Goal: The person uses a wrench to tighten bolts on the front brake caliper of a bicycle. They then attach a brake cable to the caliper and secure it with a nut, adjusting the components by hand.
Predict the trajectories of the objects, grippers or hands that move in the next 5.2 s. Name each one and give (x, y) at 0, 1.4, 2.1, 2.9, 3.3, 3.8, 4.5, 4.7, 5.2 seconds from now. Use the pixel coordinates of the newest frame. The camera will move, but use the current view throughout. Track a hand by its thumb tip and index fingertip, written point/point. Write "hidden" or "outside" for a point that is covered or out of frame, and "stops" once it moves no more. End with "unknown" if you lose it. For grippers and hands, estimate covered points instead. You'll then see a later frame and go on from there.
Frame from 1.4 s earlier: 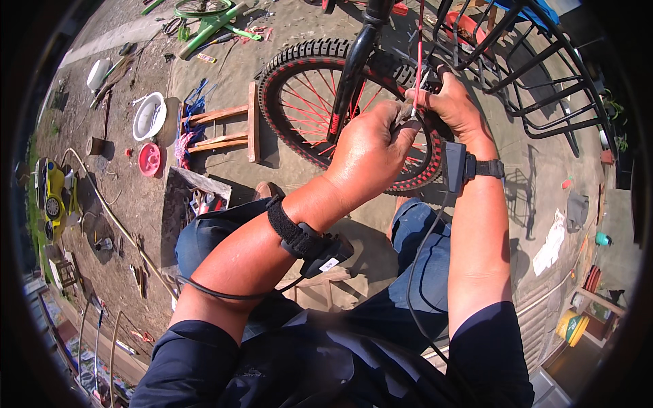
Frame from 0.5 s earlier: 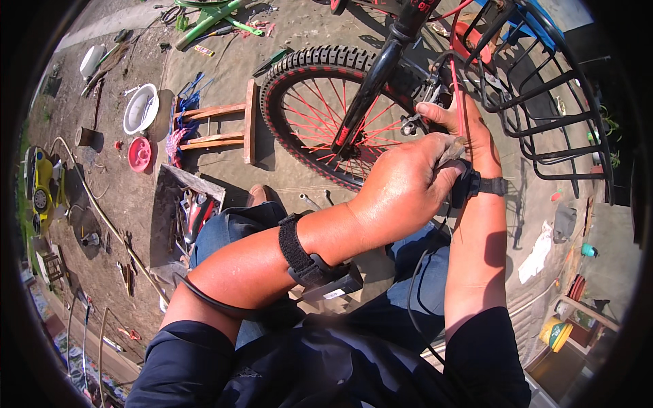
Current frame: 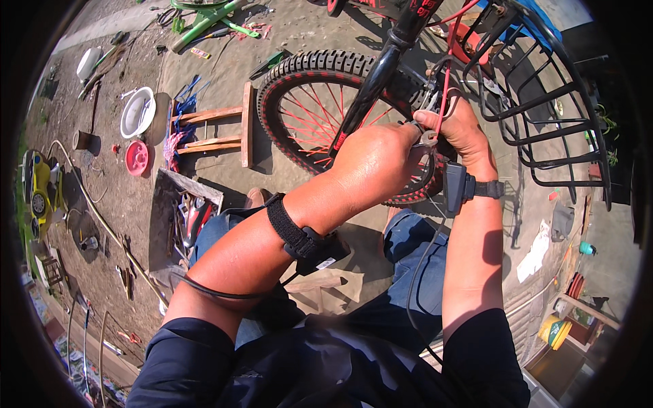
open-end metal wrench: (425, 141) (363, 72) stops
left hand: (420, 152)/(407, 146) (381, 83)/(366, 74) (380, 87)/(369, 71) (379, 88)/(369, 72) (379, 87)/(369, 73) (378, 88)/(370, 70) (379, 89)/(368, 73) stops
right hand: (417, 114)/(426, 85) (408, 103)/(416, 84) (418, 108)/(423, 83) (424, 108)/(427, 89) (415, 107)/(425, 103) (416, 109)/(426, 93) (416, 111)/(430, 97) (418, 109)/(432, 110) (420, 108)/(435, 113)

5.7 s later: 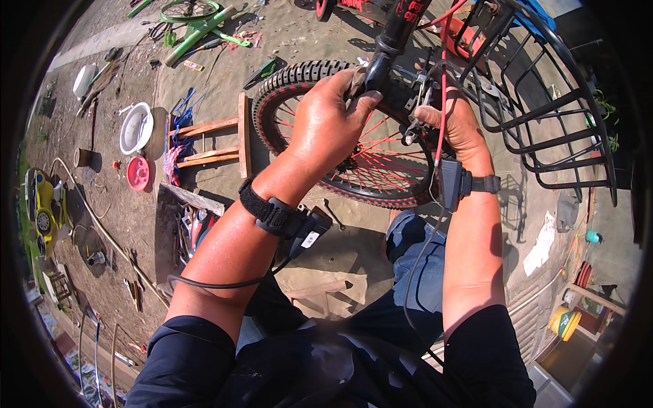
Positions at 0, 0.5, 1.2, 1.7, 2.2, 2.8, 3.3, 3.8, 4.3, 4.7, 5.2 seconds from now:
open-end metal wrench: (357, 82) (357, 82) (358, 84) (360, 85) (357, 86) (390, 104) (398, 108) (398, 108) (396, 109) (389, 131) (383, 146)
black and red bicycle with basket: (384, 55) (383, 56) (384, 58) (386, 59) (383, 59) (414, 64) (424, 69) (420, 66) (417, 67) (427, 66) (455, 76)
left hand: (371, 96)/(362, 80) (375, 98)/(362, 87) (377, 102)/(366, 88) (373, 101)/(365, 81) (376, 103)/(366, 81) (387, 120)/(380, 82) (390, 127)/(386, 81) (389, 127)/(385, 81) (387, 129)/(381, 84) (369, 143)/(386, 88) (369, 135)/(396, 104)
right hand: (415, 110)/(423, 95) (414, 109)/(420, 74) (409, 112)/(410, 80) (403, 112)/(409, 89) (403, 112)/(413, 108) (438, 129)/(436, 100) (442, 142)/(440, 113) (429, 141)/(422, 101) (423, 139)/(423, 102) (430, 132)/(439, 94) (443, 138)/(459, 95)

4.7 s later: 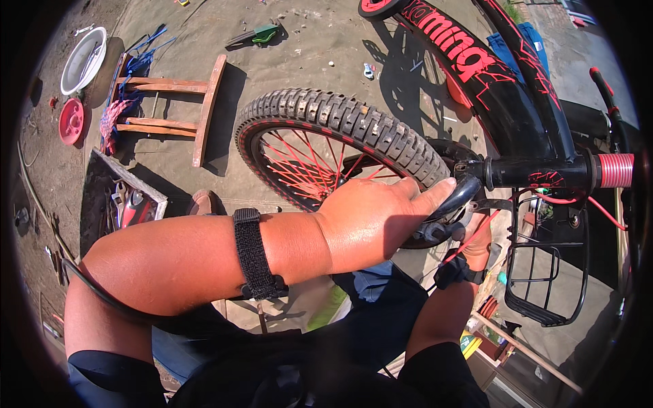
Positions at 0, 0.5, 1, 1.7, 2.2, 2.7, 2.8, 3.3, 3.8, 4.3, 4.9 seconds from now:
open-end metal wrench: (431, 232) (428, 253) (426, 257) (427, 257) (422, 257) (412, 209) (404, 197) (395, 180) (396, 180) (409, 175) (443, 199)
black and red bicycle with basket: (482, 173) (498, 198) (501, 203) (501, 201) (497, 200) (472, 159) (465, 149) (450, 138) (445, 126) (450, 131) (433, 121)
left hand: (402, 228)/(446, 185) (409, 224)/(446, 203) (414, 228)/(439, 211) (411, 226)/(439, 206) (407, 226)/(445, 200) (383, 214)/(431, 168) (388, 208)/(420, 164) (396, 196)/(408, 155) (397, 198)/(409, 156) (411, 195)/(408, 161) (435, 213)/(449, 183)
right hand: (446, 223)/(460, 179) (450, 227)/(473, 186) (448, 228)/(469, 189) (446, 228)/(468, 190) (444, 227)/(465, 190) (441, 216)/(450, 175) (439, 212)/(448, 170) (450, 178)/(457, 150) (456, 161)/(451, 146) (458, 162)/(452, 143) (460, 165)/(448, 157)

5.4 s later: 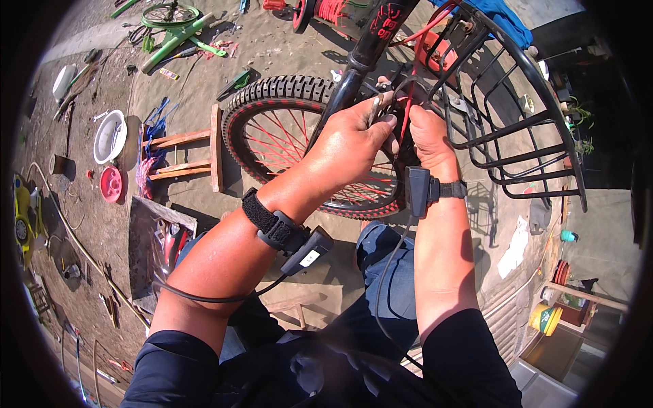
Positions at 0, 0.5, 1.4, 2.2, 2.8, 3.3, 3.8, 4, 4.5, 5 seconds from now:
open-end metal wrench: (380, 105) (374, 126) (379, 138) (377, 139) (374, 137) (319, 98) (324, 100) (328, 102) stops
left hand: (393, 123)/(396, 102) (378, 135)/(374, 116) (362, 139)/(357, 132) (359, 143)/(354, 130) (360, 144)/(354, 128) (341, 113)/(318, 99) (344, 113)/(324, 117) (344, 115)/(327, 116) (352, 115)/(329, 118) (353, 116)/(330, 119)
right hand: (401, 94)/(383, 85) (410, 105)/(406, 97) (401, 85)/(390, 93) (407, 85)/(393, 96) (375, 121)/(387, 98) (374, 125)/(387, 101) (372, 123)/(386, 106) (371, 135)/(389, 128) (370, 134)/(381, 105) (385, 100)/(394, 88)

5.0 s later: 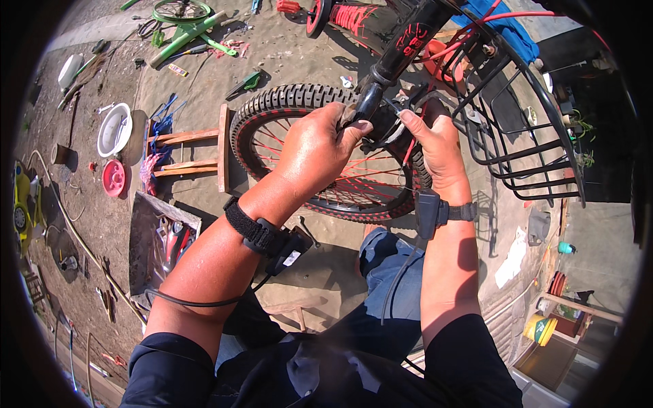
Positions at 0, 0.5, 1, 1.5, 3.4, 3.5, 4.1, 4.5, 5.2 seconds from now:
open-end metal wrench: (346, 115) (348, 116) (346, 116) (349, 116) (375, 155) (374, 155) (327, 106) (369, 138) (391, 141)
black and red bicycle with basket: (377, 85) (380, 86) (376, 86) (378, 86) (370, 85) (370, 86) (370, 85) (365, 86) (360, 84)
left hand: (368, 129)/(344, 129) (367, 130)/(343, 131) (363, 127)/(344, 128) (366, 128)/(344, 130) (374, 161)/(368, 158) (374, 161)/(369, 157) (356, 122)/(329, 112) (373, 140)/(371, 127) (376, 147)/(367, 137)
right hand: (400, 114)/(407, 102) (413, 107)/(423, 120) (420, 110)/(427, 120) (426, 108)/(433, 123) (422, 120)/(417, 113) (421, 122)/(417, 113) (411, 117)/(408, 101) (422, 107)/(414, 102) (417, 109)/(407, 104)

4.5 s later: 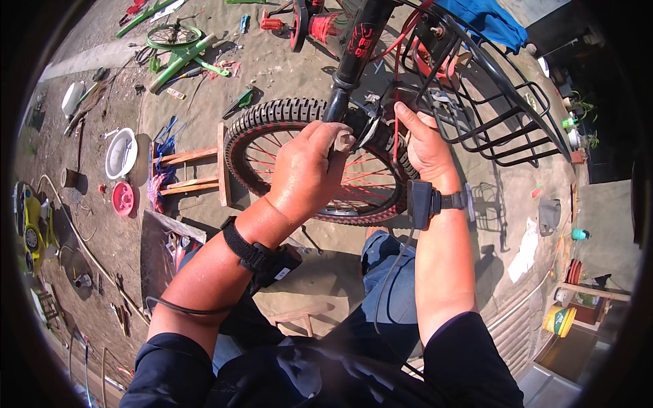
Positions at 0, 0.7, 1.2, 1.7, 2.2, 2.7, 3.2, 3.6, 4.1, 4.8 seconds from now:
open-end metal wrench: (343, 142) (372, 142) (380, 142) (370, 136) (371, 137) (335, 147) (314, 137) (323, 139) (326, 139) (319, 142)
left hand: (347, 143)/(344, 131) (357, 150)/(348, 142) (367, 145)/(356, 141) (357, 141)/(346, 134) (358, 142)/(347, 134) (334, 153)/(326, 134) (330, 148)/(316, 133) (333, 151)/(320, 135) (335, 151)/(322, 135) (331, 154)/(315, 144)
right hand: (399, 106)/(392, 101) (396, 108)/(386, 105) (391, 106)/(374, 105) (377, 103)/(369, 108) (365, 128)/(366, 97) (361, 127)/(370, 93) (358, 139)/(375, 92) (358, 124)/(367, 89) (362, 114)/(368, 85) (370, 112)/(374, 84)

